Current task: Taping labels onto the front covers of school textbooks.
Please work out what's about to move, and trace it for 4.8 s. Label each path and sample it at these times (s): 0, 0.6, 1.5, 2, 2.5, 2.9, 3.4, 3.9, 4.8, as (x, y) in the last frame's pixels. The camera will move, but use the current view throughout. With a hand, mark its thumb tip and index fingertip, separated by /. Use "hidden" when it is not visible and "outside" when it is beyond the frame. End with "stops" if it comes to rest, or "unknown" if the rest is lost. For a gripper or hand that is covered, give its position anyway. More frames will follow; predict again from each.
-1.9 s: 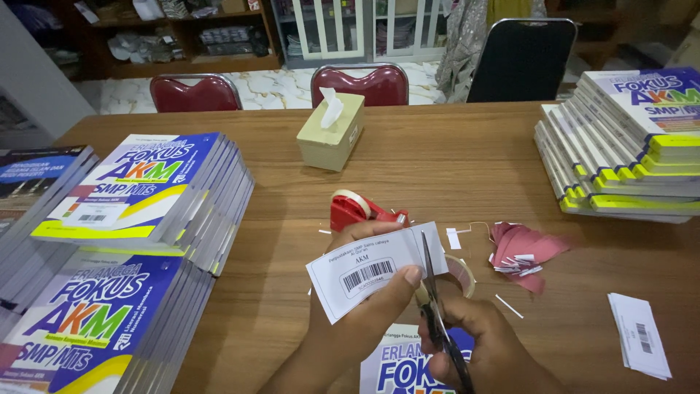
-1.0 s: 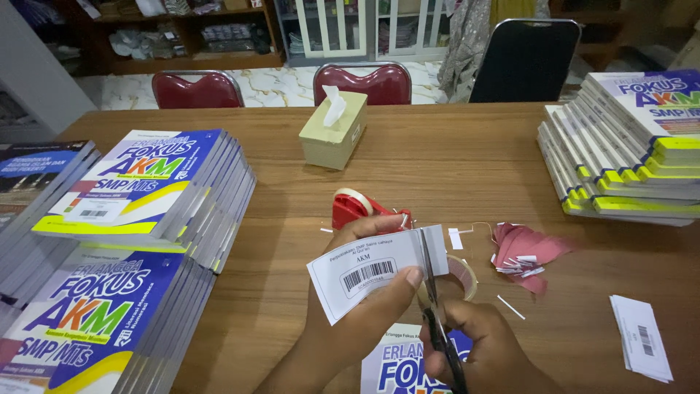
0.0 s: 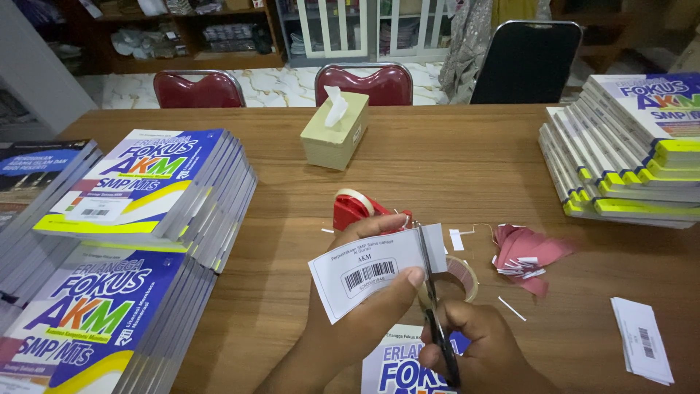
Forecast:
white barcode label: (370, 271) (368, 277) (402, 293) (399, 291) (386, 256) (387, 236) (390, 238) (442, 280) (400, 300)
black-handled scissors: (431, 303) (429, 303) (458, 300) (455, 299) (453, 295) (445, 303) (456, 285) (521, 261) (440, 302)
left hand: (414, 281)/(399, 223) (415, 269)/(409, 251) (448, 299)/(443, 278) (440, 297)/(437, 276) (420, 284)/(420, 273) (413, 280)/(412, 265) (406, 272)/(412, 260) (437, 292)/(445, 284) (426, 288)/(421, 281)
right hand: (420, 358)/(432, 349) (413, 359)/(432, 349) (451, 363)/(431, 329) (445, 356)/(434, 334) (445, 362)/(435, 338) (428, 357)/(432, 343) (451, 324)/(433, 323) (457, 301)/(460, 287) (432, 363)/(414, 301)

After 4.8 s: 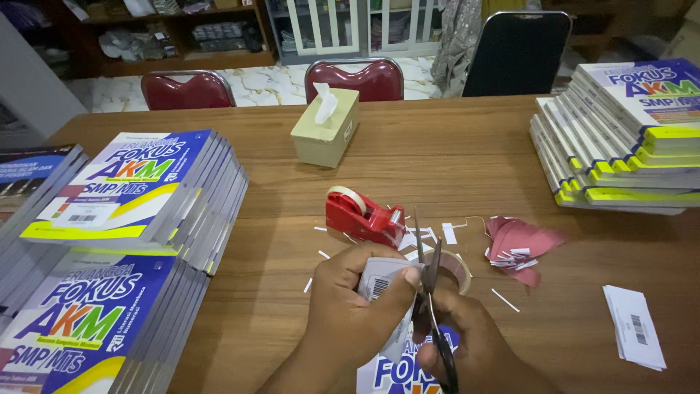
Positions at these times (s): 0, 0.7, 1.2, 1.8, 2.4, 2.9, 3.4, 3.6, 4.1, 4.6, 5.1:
white barcode label: (385, 293) (387, 293) (387, 293) (391, 289) (398, 237) (373, 267) (371, 267) (367, 263) (360, 262) stops
black-handled scissors: (427, 293) (423, 290) (424, 290) (434, 297) (454, 281) (437, 292) (435, 291) (432, 292) (425, 296) stops
left hand: (410, 280)/(405, 274) (409, 278)/(406, 275) (410, 279)/(408, 274) (422, 303)/(410, 259) (381, 273)/(369, 237) (412, 276)/(394, 244) (408, 275)/(391, 246) (403, 273)/(395, 257) (399, 266)/(398, 265) (400, 267)/(402, 262) (399, 265)/(398, 256)
right hand: (418, 354)/(402, 294) (410, 345)/(405, 320) (416, 347)/(408, 323) (423, 344)/(419, 320) (445, 327)/(427, 306) (432, 354)/(408, 301) (430, 351)/(411, 322) (426, 352)/(420, 337) (413, 352)/(417, 339) stops

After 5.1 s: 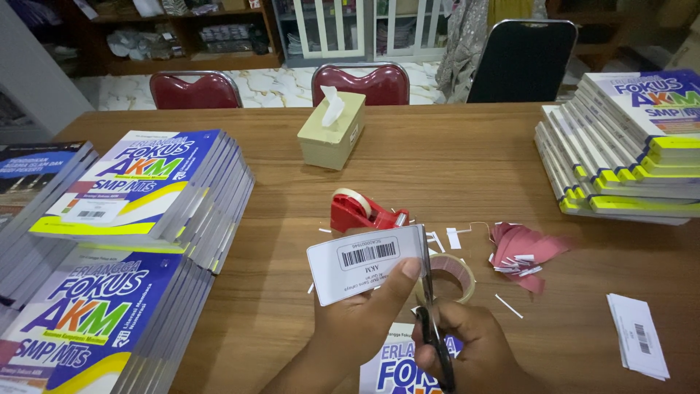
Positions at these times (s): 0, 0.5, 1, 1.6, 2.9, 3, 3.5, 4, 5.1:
white barcode label: (366, 263) (357, 270) (376, 279) (375, 278) (389, 286) (389, 286) (385, 267) (382, 262) (394, 237)
black-handled scissors: (429, 300) (421, 302) (434, 303) (432, 301) (446, 296) (446, 296) (445, 296) (444, 298) (448, 277)
left hand: (407, 269)/(406, 261) (400, 263)/(397, 250) (418, 276)/(419, 287) (417, 278)/(423, 276) (433, 296)/(436, 282) (432, 295)/(434, 284) (416, 288)/(417, 277) (415, 289)/(412, 256) (410, 279)/(414, 268)
right hand: (418, 357)/(421, 347) (407, 359)/(417, 348) (418, 352)/(413, 331) (417, 356)/(417, 342) (435, 351)/(418, 325) (435, 351)/(419, 330) (432, 356)/(424, 337) (433, 360)/(424, 343) (431, 317)/(423, 304)

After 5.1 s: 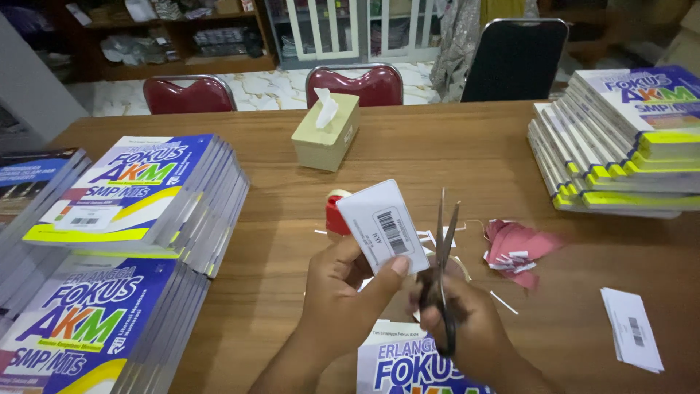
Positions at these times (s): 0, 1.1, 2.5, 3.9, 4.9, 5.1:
white barcode label: (384, 230) outside outside outside outside outside
black-handled scissors: (440, 270) (518, 331) (510, 323) stops
roll of wide clear tape: (448, 277) (448, 277) (448, 277) (448, 277) (427, 259) (433, 257)
left hand: (400, 270)/(404, 260) (402, 393)/(414, 353) outside outside outside outside
right hand: (423, 308)/(415, 297) (532, 371)/(548, 329) outside outside (450, 300)/(441, 266) (452, 277)/(441, 263)

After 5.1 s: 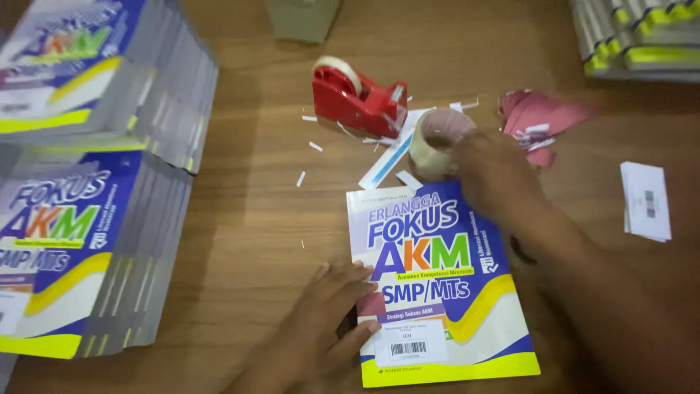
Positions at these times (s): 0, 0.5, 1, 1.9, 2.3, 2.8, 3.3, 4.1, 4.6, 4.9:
roll of wide clear tape: (442, 143) (491, 215) (486, 258) (344, 196) (390, 312) (417, 348) (481, 349) (484, 337) (487, 329) (475, 319)
left hand: (373, 329)/(374, 293) (379, 322)/(378, 288) (499, 390)/(510, 279) (295, 215)/(287, 202) (349, 306)/(349, 300) (367, 331)/(368, 329) outside (361, 349)/(342, 301) (361, 327)/(356, 327) (355, 317)/(348, 284)
right hand: (461, 168)/(449, 152) (499, 265)/(498, 245) (502, 330)/(484, 301) (480, 278)/(474, 248) (419, 207)/(418, 182) outside/(436, 331) (460, 383)/(480, 326) outside/(478, 324) (500, 381)/(483, 310) (489, 368)/(455, 295)

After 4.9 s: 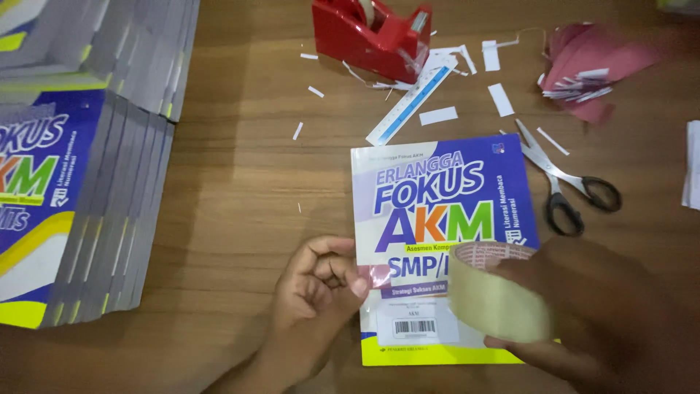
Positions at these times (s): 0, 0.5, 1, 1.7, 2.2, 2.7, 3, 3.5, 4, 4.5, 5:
roll of wide clear tape: (501, 291) (508, 300) (525, 305) (528, 336) (521, 343) (517, 348) (511, 346) (506, 337) (528, 319) (535, 322) (527, 320)
left hand: (363, 287)/(355, 248) (370, 304)/(368, 303) (370, 315)/(366, 309) (380, 325)/(367, 291) (383, 320)/(362, 291) (386, 320)/(364, 290) (386, 323)/(364, 295) (379, 321)/(377, 316) (388, 320)/(390, 297) (415, 328)/(405, 288) (452, 375)/(399, 294)
right hand: (513, 346)/(482, 267) (502, 363)/(490, 279) (525, 373)/(513, 290) (510, 338)/(522, 329) unknown

